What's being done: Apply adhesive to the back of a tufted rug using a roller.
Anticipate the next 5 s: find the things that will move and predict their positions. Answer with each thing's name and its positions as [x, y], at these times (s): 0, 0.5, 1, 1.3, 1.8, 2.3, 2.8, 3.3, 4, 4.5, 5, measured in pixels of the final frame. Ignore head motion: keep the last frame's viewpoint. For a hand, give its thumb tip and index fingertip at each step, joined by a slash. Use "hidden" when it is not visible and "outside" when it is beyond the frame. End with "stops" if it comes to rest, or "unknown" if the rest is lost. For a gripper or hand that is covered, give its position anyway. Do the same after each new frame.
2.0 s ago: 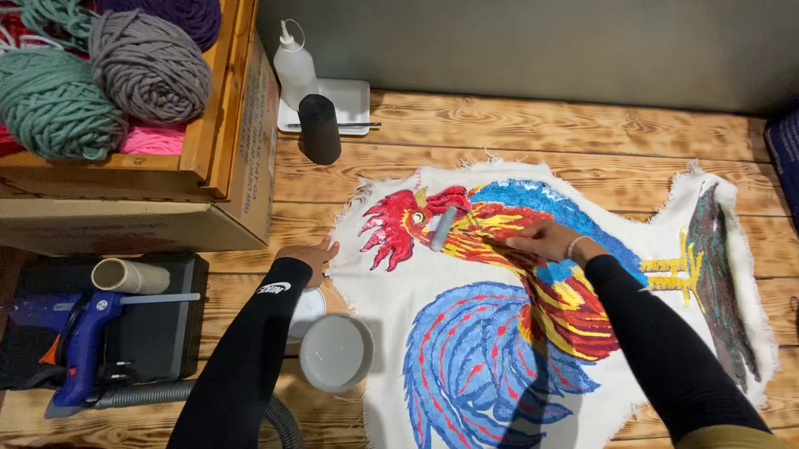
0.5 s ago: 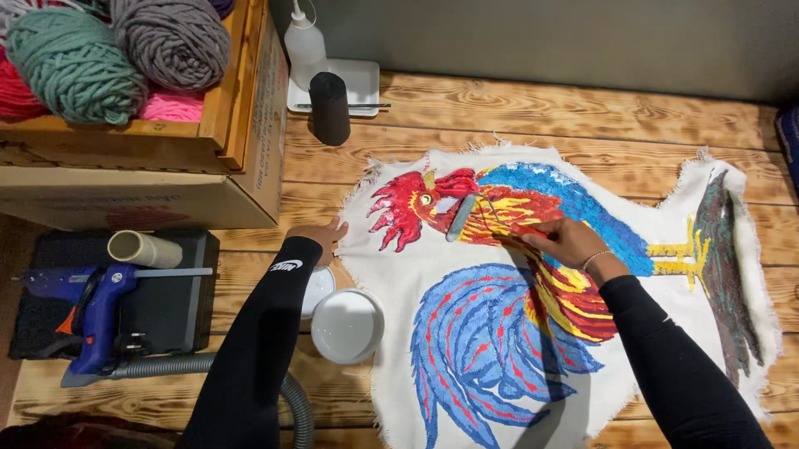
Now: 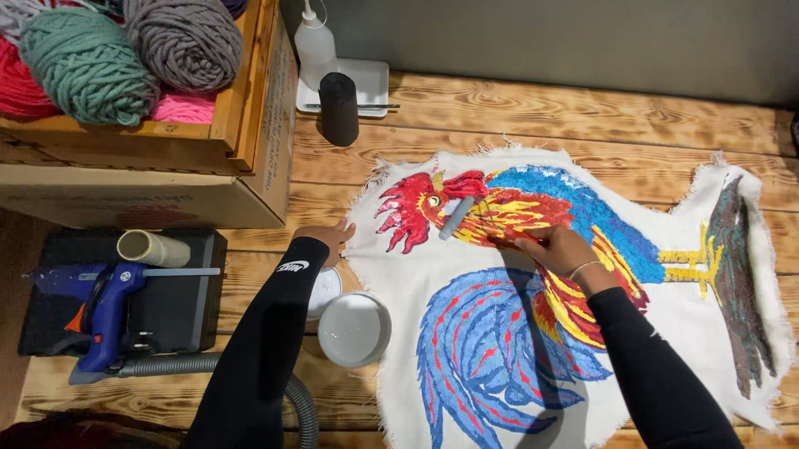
small paint roller with red handle: [499, 231] [470, 229] [457, 247] [449, 243] [438, 242] [435, 265] [428, 246] [423, 260] [410, 260] [423, 280] [439, 258]
left hand: [323, 252]/[355, 226] [323, 251]/[353, 226] [321, 252]/[354, 226] [323, 251]/[355, 225] [335, 246]/[358, 226] [337, 251]/[361, 224] [339, 252]/[362, 226] [336, 251]/[361, 225] [365, 256]/[351, 231] stops
right hand: [517, 241]/[520, 237] [489, 239]/[497, 243] [459, 262]/[461, 277] [445, 256]/[445, 273] [432, 260]/[432, 279] [429, 276]/[431, 292] [423, 261]/[423, 279] [418, 279]/[419, 295] [406, 279]/[409, 294] [419, 297]/[421, 309] [433, 275]/[432, 290]

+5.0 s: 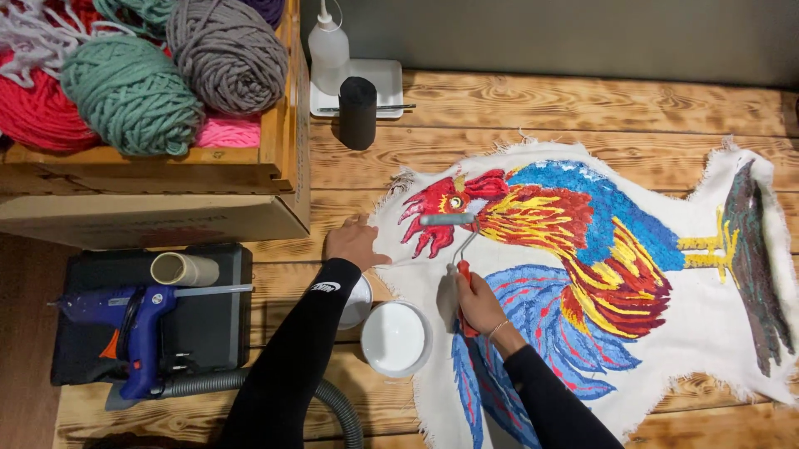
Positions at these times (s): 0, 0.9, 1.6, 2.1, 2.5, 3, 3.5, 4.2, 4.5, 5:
small paint roller with red handle: [461, 258] [461, 239] [455, 246] [449, 239] [443, 238] [442, 249] [437, 251] [444, 253] [448, 250] [478, 341]
left hand: [389, 264]/[373, 235] [386, 266]/[388, 208] [391, 267]/[376, 210] stops
right hand: [457, 276]/[456, 291] [458, 254]/[455, 274] [451, 258]/[449, 278] [445, 252]/[447, 272] [440, 250]/[445, 270] [439, 266]/[448, 286] [435, 266]/[447, 283] [444, 274]/[458, 283] [450, 274]/[463, 281] [489, 380]/[498, 372]

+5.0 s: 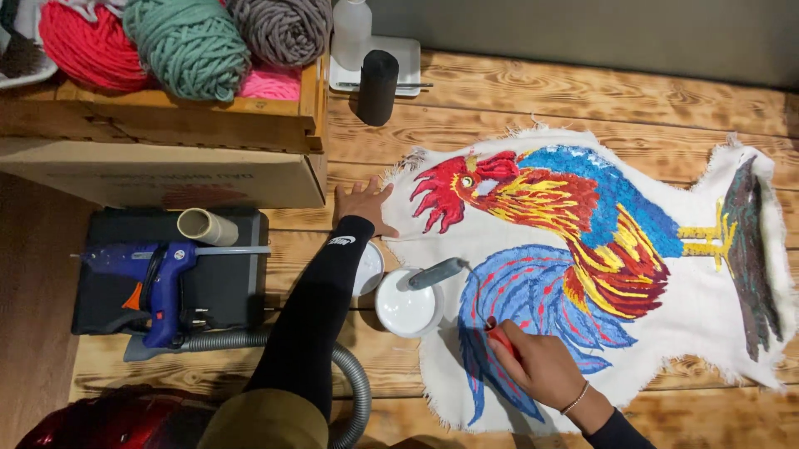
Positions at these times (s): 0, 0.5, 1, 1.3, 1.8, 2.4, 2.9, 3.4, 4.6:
small paint roller with red handle: [483, 309] [484, 318] [488, 325] [501, 281] [463, 216] [459, 216] [462, 217] [507, 214] [491, 218]
left hand: [396, 241]/[390, 184] [396, 242]/[392, 185] [395, 240]/[391, 184] [397, 239]/[392, 183] [397, 239]/[392, 183] [398, 239]/[393, 182] [397, 239]/[392, 182] [396, 239]/[392, 182] [414, 175]/[408, 178]
right hand: [492, 346]/[501, 339] [492, 353]/[500, 357] [516, 335]/[517, 365] [522, 287]/[522, 314] [467, 227]/[469, 248] [462, 226]/[468, 247] [466, 229]/[467, 251] [512, 221]/[502, 245] [497, 231]/[490, 255]

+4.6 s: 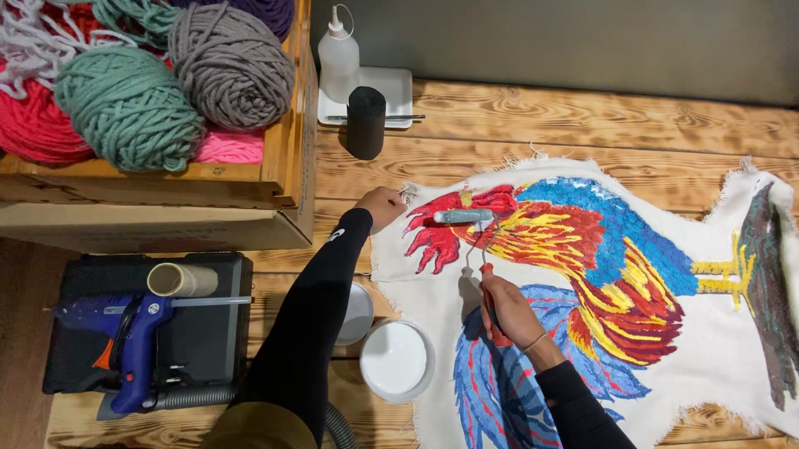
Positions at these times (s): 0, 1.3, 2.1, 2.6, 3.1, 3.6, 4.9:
small paint roller with red handle: [483, 259] [452, 256] [455, 264] [482, 258] [463, 239] [463, 234] [458, 230]
left hand: [405, 209]/[399, 210] [402, 201]/[402, 203] [402, 201]/[401, 204] [414, 176]/[408, 187] stops
right hand: [489, 274]/[482, 299] [450, 273]/[451, 293] [457, 281]/[450, 305] [484, 270]/[471, 296] [463, 252]/[459, 271] [457, 255]/[466, 264] [453, 247]/[454, 261]

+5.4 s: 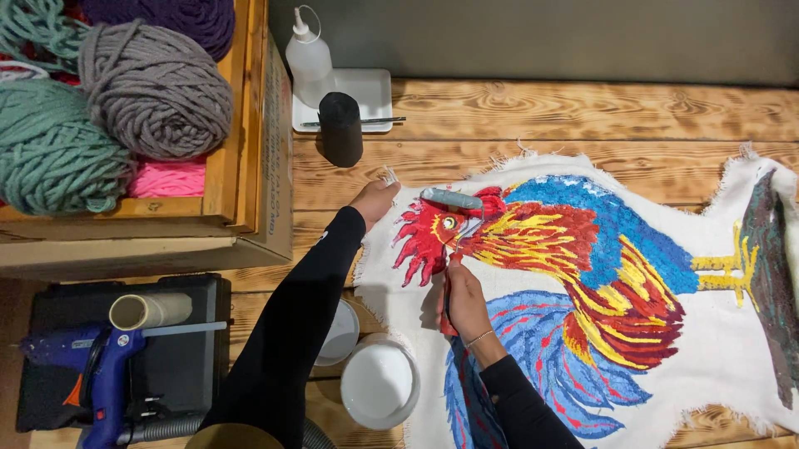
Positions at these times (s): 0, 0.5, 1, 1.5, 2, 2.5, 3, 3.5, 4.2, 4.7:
small paint roller with red handle: [452, 247] [450, 252] [445, 255] [449, 253] [445, 261] [429, 281] [446, 269] [452, 255] [452, 256] [446, 263]
left hand: [398, 184]/[401, 193] [398, 185]/[402, 196] [398, 184]/[401, 197] [398, 185]/[399, 198] [395, 189]/[398, 199] [389, 189]/[393, 199] [397, 198]/[388, 208] [385, 213]/[379, 212] stops
right hand: [454, 262]/[442, 285] [452, 267]/[441, 291] [443, 270]/[433, 292] [453, 266]/[439, 290] [444, 275]/[431, 297] [430, 289]/[419, 314] [445, 277]/[435, 304] [450, 265]/[450, 290] [448, 267]/[448, 293] [445, 273]/[452, 289]

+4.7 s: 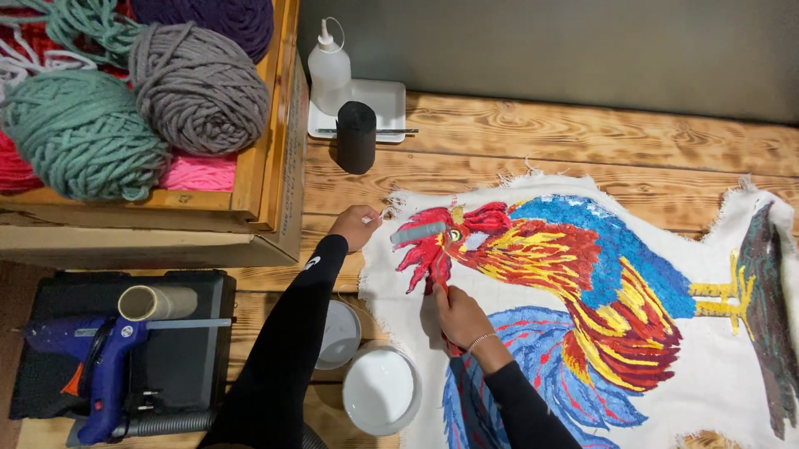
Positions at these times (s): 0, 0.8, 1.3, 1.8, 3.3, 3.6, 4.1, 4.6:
small paint roller with red handle: [438, 276] [444, 283] [443, 290] [433, 284] [434, 284] [442, 273] [438, 293] [441, 267]
right hand: [436, 285]/[443, 302] [448, 297]/[453, 317] [441, 302]/[450, 319] [433, 301]/[444, 315] [438, 297]/[445, 312] [443, 289]/[452, 308] [443, 302]/[445, 324] [441, 276]/[439, 303]

